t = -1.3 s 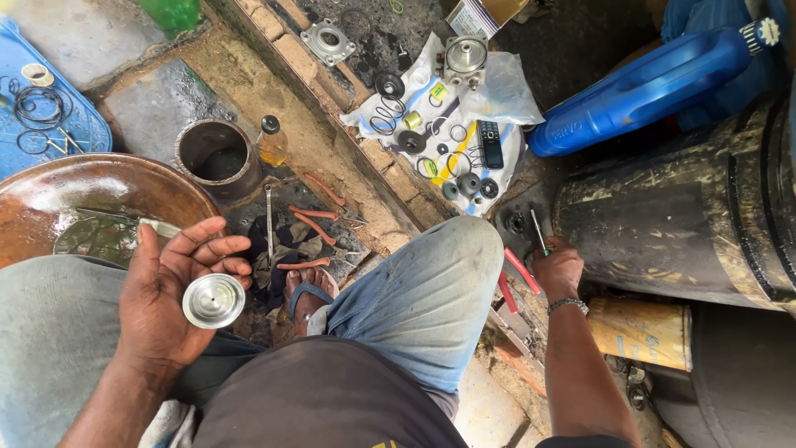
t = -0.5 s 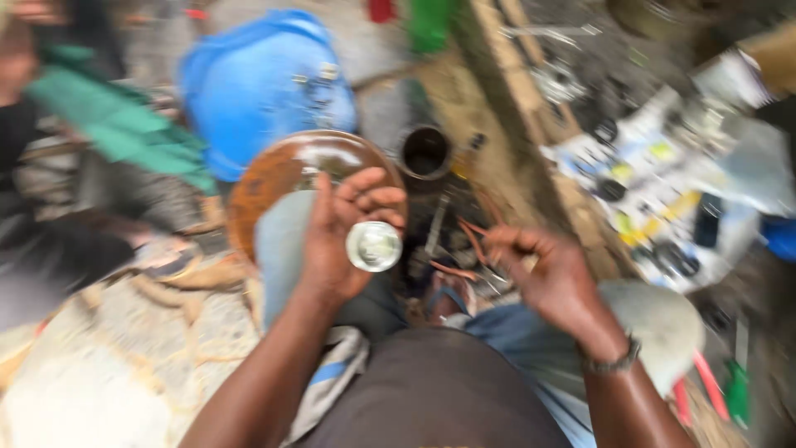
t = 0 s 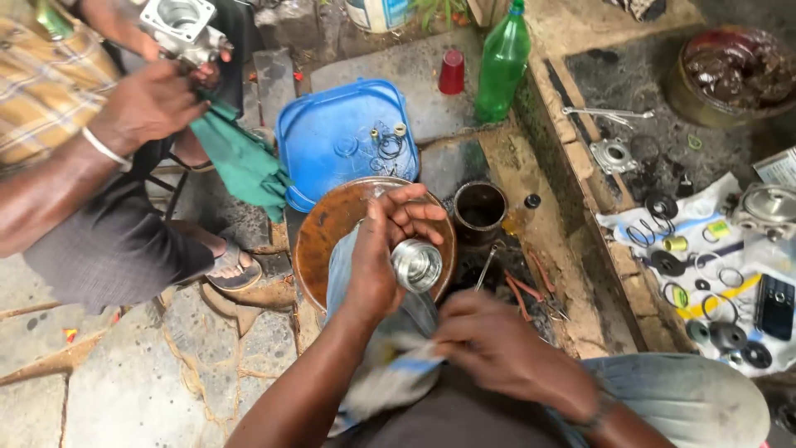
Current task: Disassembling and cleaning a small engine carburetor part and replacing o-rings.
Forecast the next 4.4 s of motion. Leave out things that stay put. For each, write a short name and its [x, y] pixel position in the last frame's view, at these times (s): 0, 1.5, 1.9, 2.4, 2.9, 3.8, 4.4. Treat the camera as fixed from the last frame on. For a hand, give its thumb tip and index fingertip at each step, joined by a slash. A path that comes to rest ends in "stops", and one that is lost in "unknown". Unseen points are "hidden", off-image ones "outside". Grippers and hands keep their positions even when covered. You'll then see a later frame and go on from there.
round silver metal piston: [417, 265] [501, 257] [495, 267] [497, 274] [504, 270] [520, 262] [536, 308]
white rag with blue and yellow stripes: [396, 371] [500, 286] [492, 322] [515, 298] [488, 360] [579, 346] [544, 316]
left hand: [364, 200]/[420, 190] [491, 244]/[496, 241] [498, 253]/[512, 229] [500, 247]/[507, 231] [530, 280]/[538, 256] [527, 241]/[522, 226] [537, 252]/[534, 240]
right hand: [436, 362]/[435, 354] [501, 267]/[511, 263] [510, 292]/[495, 279] [515, 278]/[535, 265] [504, 294]/[495, 284] [645, 303]/[608, 287] [524, 294]/[533, 282]

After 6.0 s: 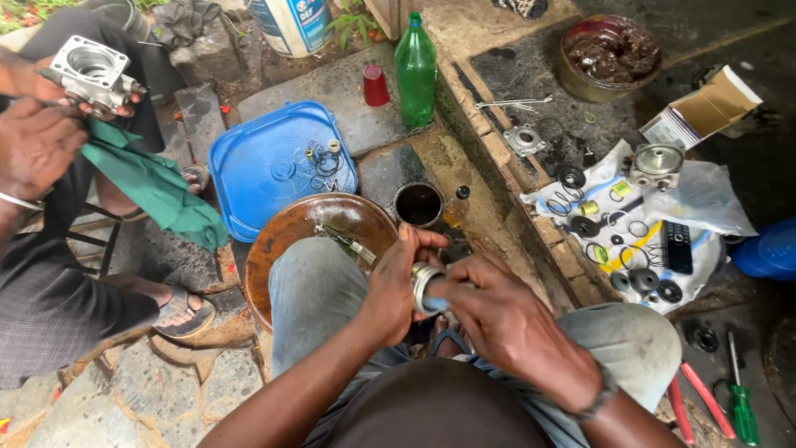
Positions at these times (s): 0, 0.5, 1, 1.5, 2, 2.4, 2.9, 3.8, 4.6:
round silver metal piston: [427, 289] [433, 275] [447, 314] [433, 288] [420, 262] [410, 242] [391, 212] [384, 252] [379, 266]
white rag with blue and yellow stripes: [442, 311] [435, 326] [448, 354] [454, 304] [474, 377] [487, 339] [483, 270] stops
round tub of dark grease: [608, 57] [608, 57] [608, 57] [608, 57] [608, 57] [608, 57] [608, 57] [600, 49] [597, 84]
left hand: [400, 230]/[446, 246] [428, 252]/[435, 229] [446, 271]/[446, 242] [444, 272]/[451, 260] [467, 338]/[488, 294] [384, 206]/[404, 202] [370, 182]/[392, 192] [365, 218]/[388, 229] [361, 229]/[384, 241]
right hand: [458, 311]/[432, 288] [442, 273]/[453, 277] [451, 325]/[441, 330] [449, 324]/[465, 281] [444, 335]/[438, 320] [482, 297]/[476, 285] [540, 200]/[539, 194] [580, 101]/[592, 89] [600, 100]/[587, 83]

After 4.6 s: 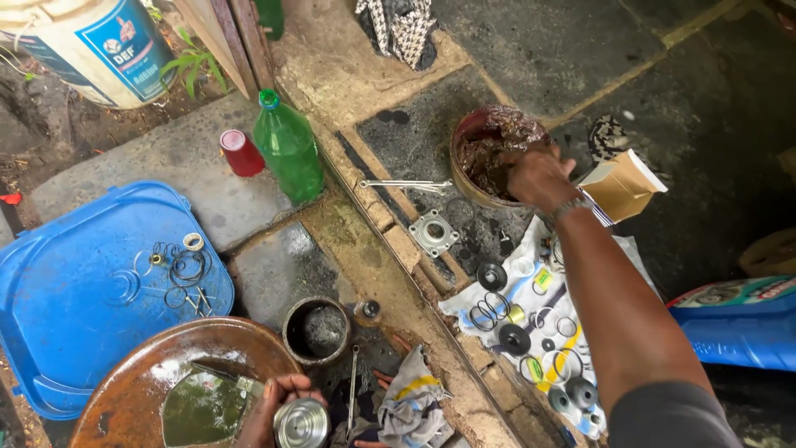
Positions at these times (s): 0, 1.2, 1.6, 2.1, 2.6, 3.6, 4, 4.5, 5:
round silver metal piston: [301, 424] outside outside outside outside outside outside outside outside
left hand: [269, 380]/[302, 382] [282, 422]/[331, 432] outside outside outside outside outside outside outside
right hand: [522, 177]/[505, 153] outside/[477, 436] outside outside outside outside outside outside outside

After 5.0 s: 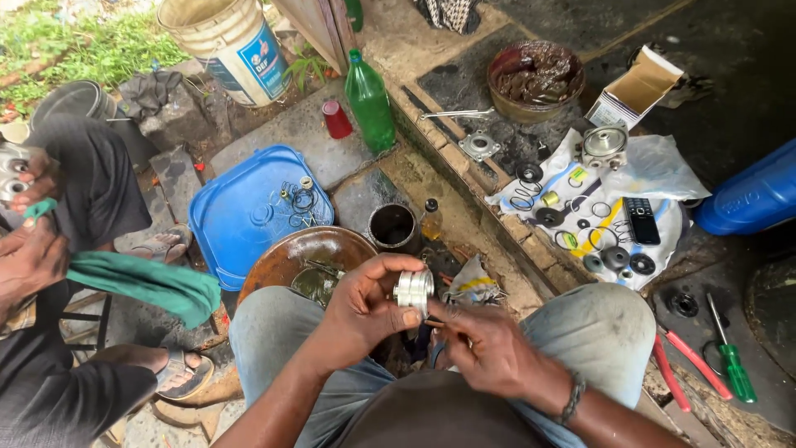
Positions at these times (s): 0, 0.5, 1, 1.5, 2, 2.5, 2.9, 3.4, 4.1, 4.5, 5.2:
round silver metal piston: [414, 291] [427, 291] [423, 302] [412, 271] [386, 282] [399, 323] [395, 312] [376, 253] [402, 269] [406, 281] [419, 277]
left hand: [417, 314]/[421, 268] [438, 323]/[440, 281] [417, 283]/[425, 293] [415, 285]/[418, 255] [373, 257]/[398, 266] [385, 299]/[406, 308] [385, 293]/[401, 295] [346, 230]/[386, 229] [382, 274]/[394, 242] [385, 255]/[416, 258] [408, 277]/[420, 254]
right hand: [451, 336]/[421, 311] [507, 314]/[448, 298] [450, 350]/[428, 317] [540, 248]/[511, 253] [586, 98]/[582, 80] [533, 81]/[537, 80] [559, 82]/[543, 72] [462, 266]/[433, 238] [413, 312]/[394, 263] [449, 309]/[412, 268] [454, 316]/[434, 284]

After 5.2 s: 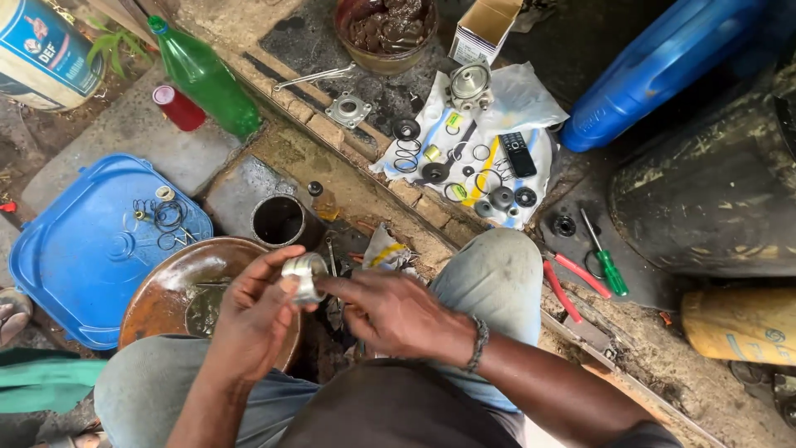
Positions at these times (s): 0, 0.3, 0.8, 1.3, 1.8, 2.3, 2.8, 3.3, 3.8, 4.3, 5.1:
round silver metal piston: [305, 277] [325, 271] [321, 260] [326, 261] [328, 261] [327, 259] [331, 262] [327, 265] [311, 292] [316, 315] [320, 307]
grey-green rubber seal washer: [484, 208] [484, 208] [484, 208] [484, 208] [484, 208] [484, 208] [493, 209] [493, 192] [385, 260] [403, 282] hidden
left hand: [291, 281]/[301, 251] [319, 296]/[316, 257] [302, 259]/[312, 238] [312, 261]/[321, 239] [310, 259]/[319, 237] [310, 258]/[319, 237] [312, 259]/[326, 240] [307, 259]/[322, 239] [284, 294]/[303, 264] [291, 320]/[316, 285] [295, 306]/[314, 281]
right hand: [349, 309]/[317, 284] [370, 299]/[340, 285] [511, 202]/[500, 189] [588, 180]/[600, 151] [599, 202]/[613, 171] [546, 212]/[561, 170] [498, 222]/[482, 185] [497, 204]/[494, 169] [407, 262]/[383, 226] [429, 265]/[400, 236] [540, 219]/[560, 173]

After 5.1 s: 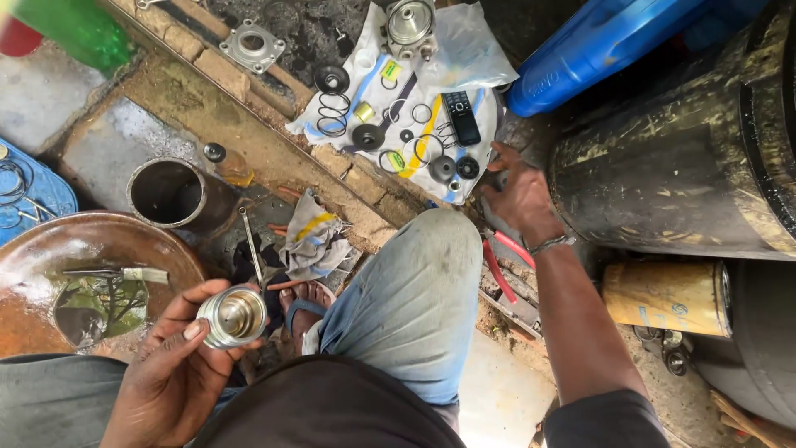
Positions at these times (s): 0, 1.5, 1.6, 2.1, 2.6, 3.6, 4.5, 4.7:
round silver metal piston: [233, 316] [245, 308] [252, 301] [232, 328] [235, 328] [237, 326] [235, 318] [235, 317]
grey-green rubber seal washer: hidden [534, 203] [503, 213] [253, 311] [246, 326] [247, 320] [247, 314] [251, 309]
left hand: [197, 322]/[223, 284] [209, 312]/[234, 269] [210, 318]/[241, 267] [198, 342]/[224, 290] [205, 340]/[231, 290] [206, 332]/[241, 283] [215, 327]/[231, 279] [215, 327]/[233, 279]
right hand: [482, 189]/[503, 139] [542, 205]/[552, 172] [499, 221]/[509, 176] [257, 333]/[241, 276] [252, 349]/[218, 294] [254, 344]/[233, 307] [247, 328]/[223, 290] [248, 327]/[225, 285]

